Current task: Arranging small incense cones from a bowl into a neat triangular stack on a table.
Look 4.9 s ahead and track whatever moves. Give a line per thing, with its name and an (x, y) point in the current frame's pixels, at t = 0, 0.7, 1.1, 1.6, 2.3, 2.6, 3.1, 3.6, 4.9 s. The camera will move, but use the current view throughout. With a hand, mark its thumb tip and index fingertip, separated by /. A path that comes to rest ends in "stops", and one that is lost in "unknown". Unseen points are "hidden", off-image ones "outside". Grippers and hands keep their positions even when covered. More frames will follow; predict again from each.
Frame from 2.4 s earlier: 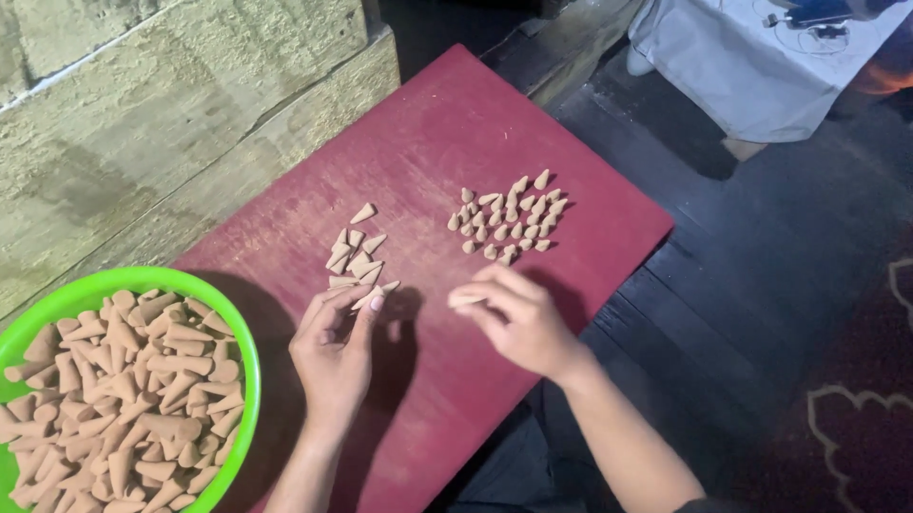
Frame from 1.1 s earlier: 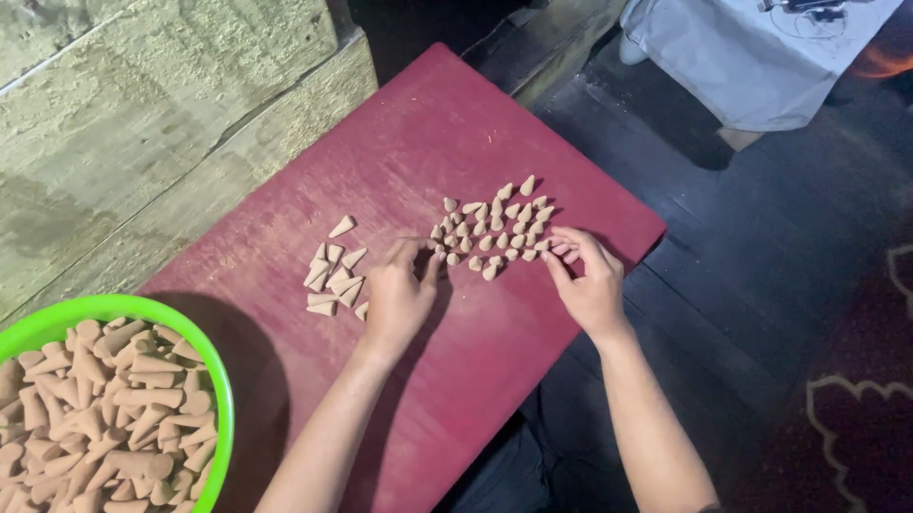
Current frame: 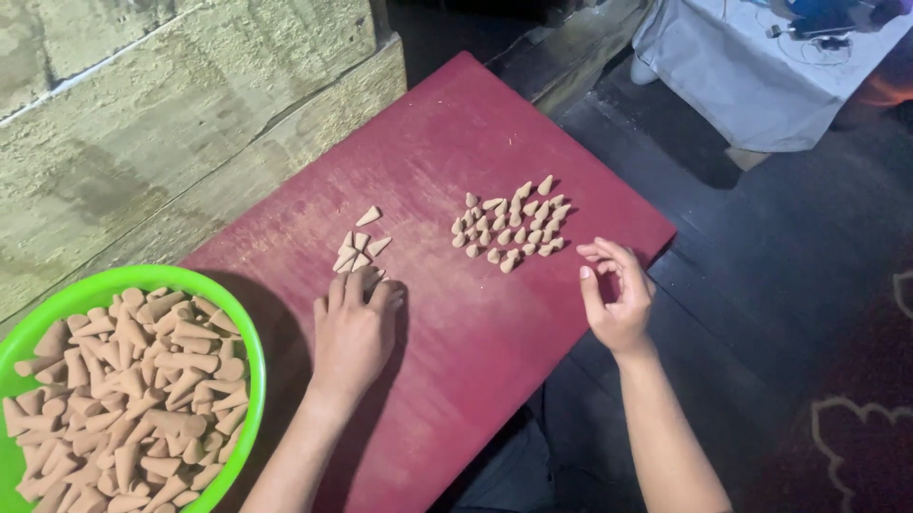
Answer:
small tan incense cone: hidden (377, 313) (428, 337) (579, 241) (567, 224) stops
small tan incense cone: hidden hidden hidden hidden hidden (457, 340) (475, 328) (598, 256) (566, 231)
small tan incense cone: hidden hidden hidden hidden hidden (449, 336) (462, 313) (429, 289) (444, 234)
left hand: (396, 306)/(391, 290) (381, 321)/(370, 315) (431, 344)/(422, 333) (439, 348)/(439, 326) (406, 360)/(440, 326) (450, 349)/(453, 328) (481, 333)/(468, 310) (434, 296)/(426, 287) (446, 245)/(441, 224)
right hand: (583, 262)/(596, 236) (474, 336)/(462, 329) (433, 344)/(424, 327) (584, 245)/(583, 239) (574, 239)/(588, 201) (523, 322)/(521, 310) (475, 336)/(479, 321) (593, 262)/(605, 249) (571, 242)/(577, 231)

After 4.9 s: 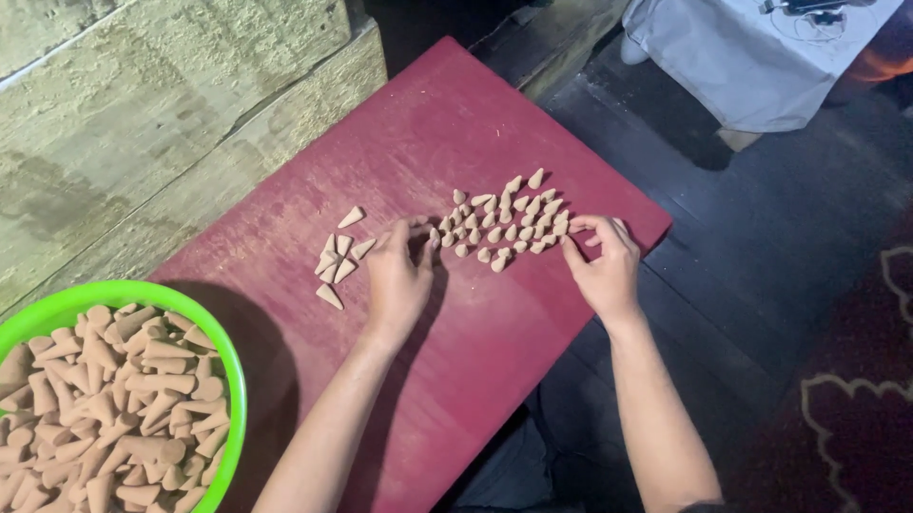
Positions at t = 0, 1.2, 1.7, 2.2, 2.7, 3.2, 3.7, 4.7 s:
small tan incense cone: hidden (441, 339) (493, 173) (494, 180) (480, 186) stops
small tan incense cone: (361, 249) (361, 249) (361, 249) (361, 249) (361, 249) (368, 244) (479, 177) (455, 200)
left hand: (437, 245)/(430, 224) (438, 354)/(431, 332) (351, 280)/(340, 267) (348, 269)/(334, 243) (355, 279)/(345, 267) (337, 298)/(321, 293) (339, 306)/(328, 300) (334, 329)/(326, 316)
right hand: (566, 238)/(573, 227) (448, 343)/(438, 335) (501, 168)/(497, 168) (497, 177)/(495, 177) (400, 272)/(386, 259) (372, 249)/(372, 248) (481, 175)/(482, 176) (365, 234)/(336, 218)

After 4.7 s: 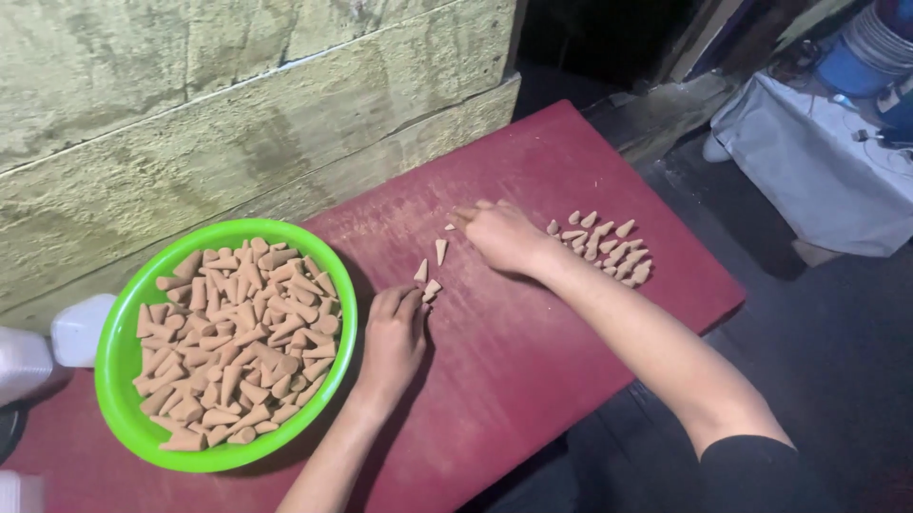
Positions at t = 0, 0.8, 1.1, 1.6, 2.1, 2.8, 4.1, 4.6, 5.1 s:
small tan incense cone: (454, 225) (546, 197) (562, 210) stops
small tan incense cone: (432, 288) (432, 288) (432, 288) (432, 288) (461, 278) (547, 208) stops
small tan incense cone: (441, 251) (441, 251) (441, 251) (441, 251) (441, 251) (484, 226) (540, 221) stops
small tan incense cone: hidden hidden hidden hidden hidden hidden hidden (446, 242) (468, 245)
small tan incense cone: (421, 271) (421, 271) (421, 271) (421, 271) (421, 271) hidden (440, 249) (423, 270) (423, 270)
left hand: (427, 307)/(424, 294) (426, 310)/(424, 297) (426, 312)/(426, 302) (425, 312)/(421, 300) (473, 286)/(466, 266) (491, 227)/(490, 220) (461, 261)/(445, 236) (432, 296)/(417, 273) (414, 308)/(399, 277)
right hand: (470, 236)/(449, 218) (548, 201)/(551, 194) (567, 206)/(566, 204) (566, 218)/(568, 208) (485, 295)/(474, 289) (553, 203)/(552, 204) (572, 214)/(563, 208) (461, 271)/(432, 257) (468, 250)/(468, 249)

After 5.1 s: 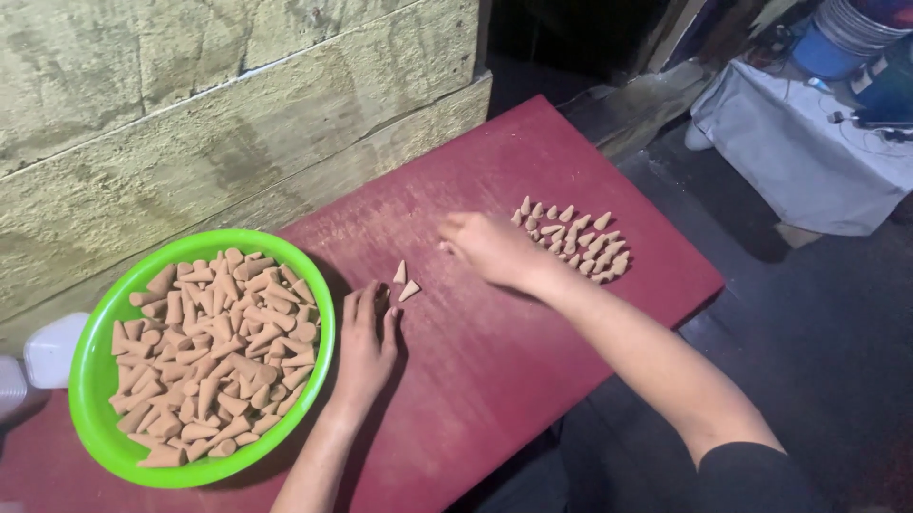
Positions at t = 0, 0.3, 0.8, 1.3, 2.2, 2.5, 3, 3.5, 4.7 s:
small tan incense cone: (445, 245) (505, 223) (514, 229) (512, 225) hidden hidden hidden hidden hidden
small tan incense cone: (401, 272) (401, 272) (423, 260) (497, 225) stops
small tan incense cone: hidden hidden hidden hidden (397, 292) (395, 288) (487, 312) (477, 314) (561, 259)
left hand: (393, 311)/(376, 280) (383, 310)/(384, 300) (422, 266)/(426, 253) (498, 234)/(500, 224) (421, 290)/(404, 283) (412, 283)/(399, 275) (483, 321)/(487, 308) (474, 326)/(476, 311) (400, 293)/(401, 288)
right hand: (445, 250)/(444, 249) (509, 221)/(515, 221) (520, 225)/(521, 230) (602, 279)/(596, 271) (576, 327)/(573, 319) (577, 320)/(570, 318) (526, 330)/(519, 315) (487, 305)/(479, 301) (567, 253)/(554, 247)

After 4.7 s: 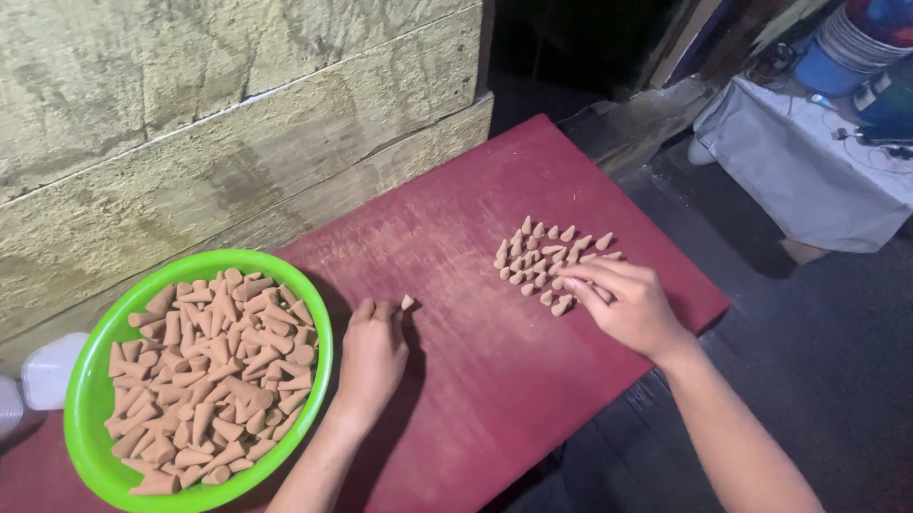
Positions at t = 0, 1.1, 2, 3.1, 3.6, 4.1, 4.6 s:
small tan incense cone: (559, 284) (581, 293) hidden hidden hidden hidden hidden
small tan incense cone: (407, 302) (512, 226) hidden hidden hidden hidden hidden
left hand: (397, 315)/(399, 310) (492, 236)/(517, 224) (418, 414)/(420, 404) outside outside stops
right hand: (565, 278)/(552, 272) (575, 330)/(566, 329) (571, 325)/(564, 322) (578, 310)/(572, 304) stops

